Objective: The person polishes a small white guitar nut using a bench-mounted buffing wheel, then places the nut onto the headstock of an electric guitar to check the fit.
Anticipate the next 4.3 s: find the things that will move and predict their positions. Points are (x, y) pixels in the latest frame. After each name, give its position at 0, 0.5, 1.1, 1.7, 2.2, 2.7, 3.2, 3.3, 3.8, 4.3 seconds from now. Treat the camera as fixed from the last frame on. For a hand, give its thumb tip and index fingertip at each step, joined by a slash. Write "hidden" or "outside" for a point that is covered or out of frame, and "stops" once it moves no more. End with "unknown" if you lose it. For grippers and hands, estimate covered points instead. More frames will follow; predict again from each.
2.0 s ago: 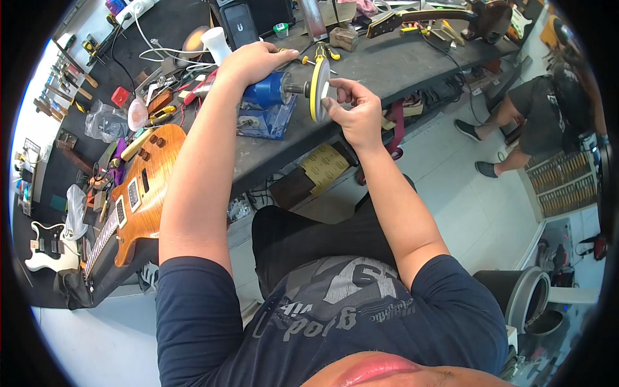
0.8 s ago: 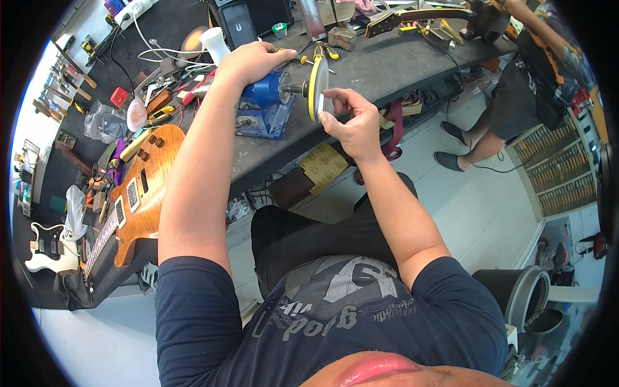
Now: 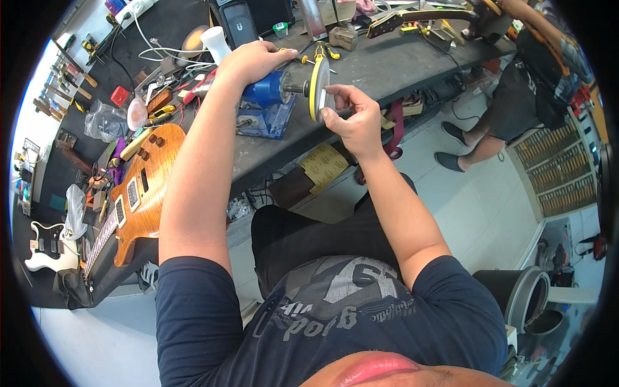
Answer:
small white guitar nut: (323, 98) (325, 90) (326, 82) (328, 78) (328, 74) (326, 77) (325, 81) (324, 82) (323, 86) (322, 89)
right hand: (321, 112)/(326, 92) (321, 101)/(327, 83) (323, 90)/(330, 76) (324, 85)/(332, 74) (322, 82)/(331, 69) (322, 85)/(330, 69) (320, 92)/(328, 75) (321, 93)/(328, 76) (321, 97)/(327, 80) (320, 101)/(326, 84)

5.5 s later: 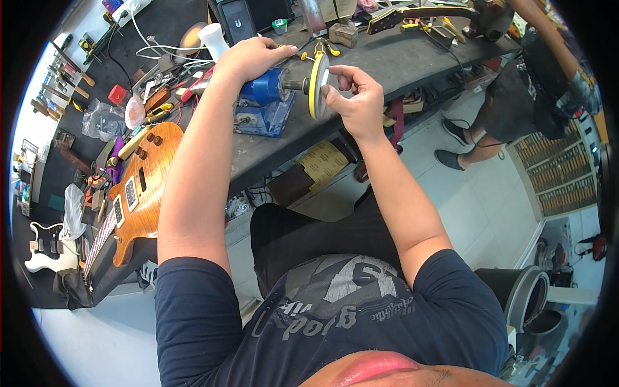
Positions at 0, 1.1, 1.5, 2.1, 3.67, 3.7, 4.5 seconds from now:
small white guitar nut: (325, 77) (324, 83) (319, 107) (322, 92) (328, 75) (328, 76) (323, 87)
right hand: (322, 88)/(329, 70) (321, 94)/(328, 75) (318, 119)/(324, 96) (319, 105)/(326, 86) (322, 83)/(330, 70) (323, 83)/(330, 69) (320, 97)/(327, 81)

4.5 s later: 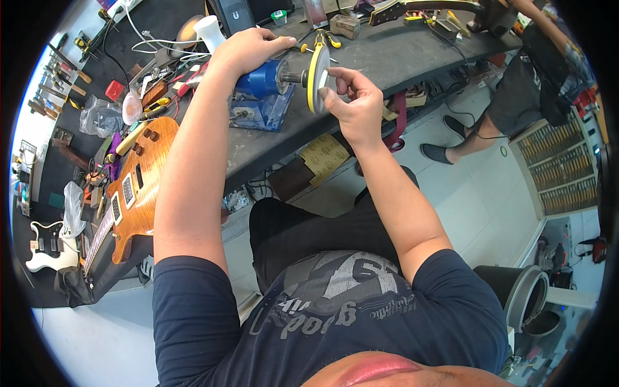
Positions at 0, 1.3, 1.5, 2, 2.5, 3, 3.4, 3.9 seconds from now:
small white guitar nut: (323, 79) (373, 145) (372, 156) (368, 158) (360, 166) (348, 89) (336, 83) (334, 83)
left hand: (293, 40)/(270, 38) (282, 31)/(263, 26) (250, 22)/(241, 13) (353, 168)/(364, 154) (353, 167)/(354, 149) (278, 139)/(278, 125) (287, 144)/(282, 128) (288, 144)/(283, 128)
right hand: (319, 90)/(327, 73) (409, 150)/(352, 134) (409, 167)/(348, 136) (373, 159)/(372, 141) (372, 164)/(369, 150) (345, 90)/(345, 82) (330, 83)/(331, 77) (329, 83)/(329, 76)

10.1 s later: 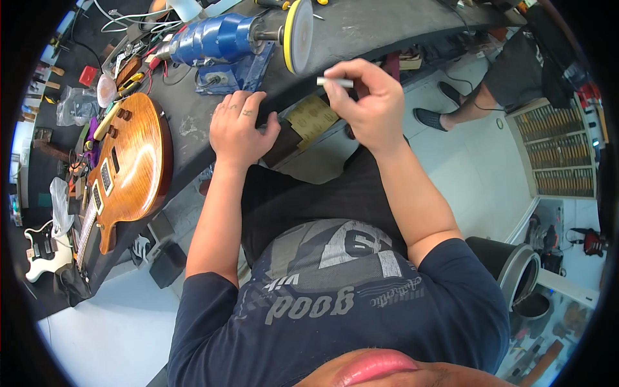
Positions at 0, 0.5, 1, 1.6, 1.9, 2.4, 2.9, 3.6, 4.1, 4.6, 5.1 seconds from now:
small white guitar nut: (334, 82) (372, 136) (359, 138) (322, 35) (317, 37) (315, 38) (316, 40) (316, 44) (341, 150) (355, 148) (344, 146)
left hand: (267, 111)/(263, 92) (313, 144)/(314, 123) (330, 155)/(354, 140) (255, 113)/(253, 105) (259, 116)/(257, 105) (260, 118)/(259, 104) unknown
right hand: (328, 79)/(331, 71) (387, 134)/(373, 121) (373, 132)/(363, 123) (319, 37)/(318, 31) (312, 40)/(312, 33) (310, 41)/(309, 31) (311, 45)/(308, 32) (309, 46)/(310, 37) (355, 145)/(344, 137) (369, 143)/(359, 135) (354, 144)/(348, 132)

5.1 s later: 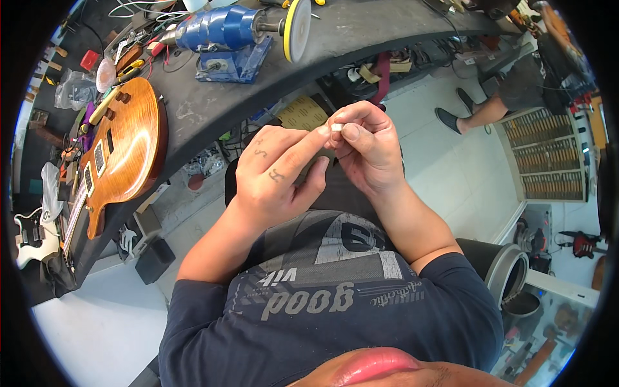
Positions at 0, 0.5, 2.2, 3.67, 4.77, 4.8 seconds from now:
small white guitar nut: (338, 127) (335, 126) (316, 32) (315, 34) (355, 100) (355, 101)
left hand: (316, 152)/(332, 128) (315, 153)/(322, 133) (250, 108)/(250, 95) (251, 111)/(250, 97) (316, 134)/(343, 87) (320, 136)/(350, 88)
right hand: (347, 125)/(342, 114) (343, 124)/(338, 111) (310, 35)/(308, 27) (309, 37)/(307, 27) (367, 100)/(361, 86) (366, 100)/(360, 87)

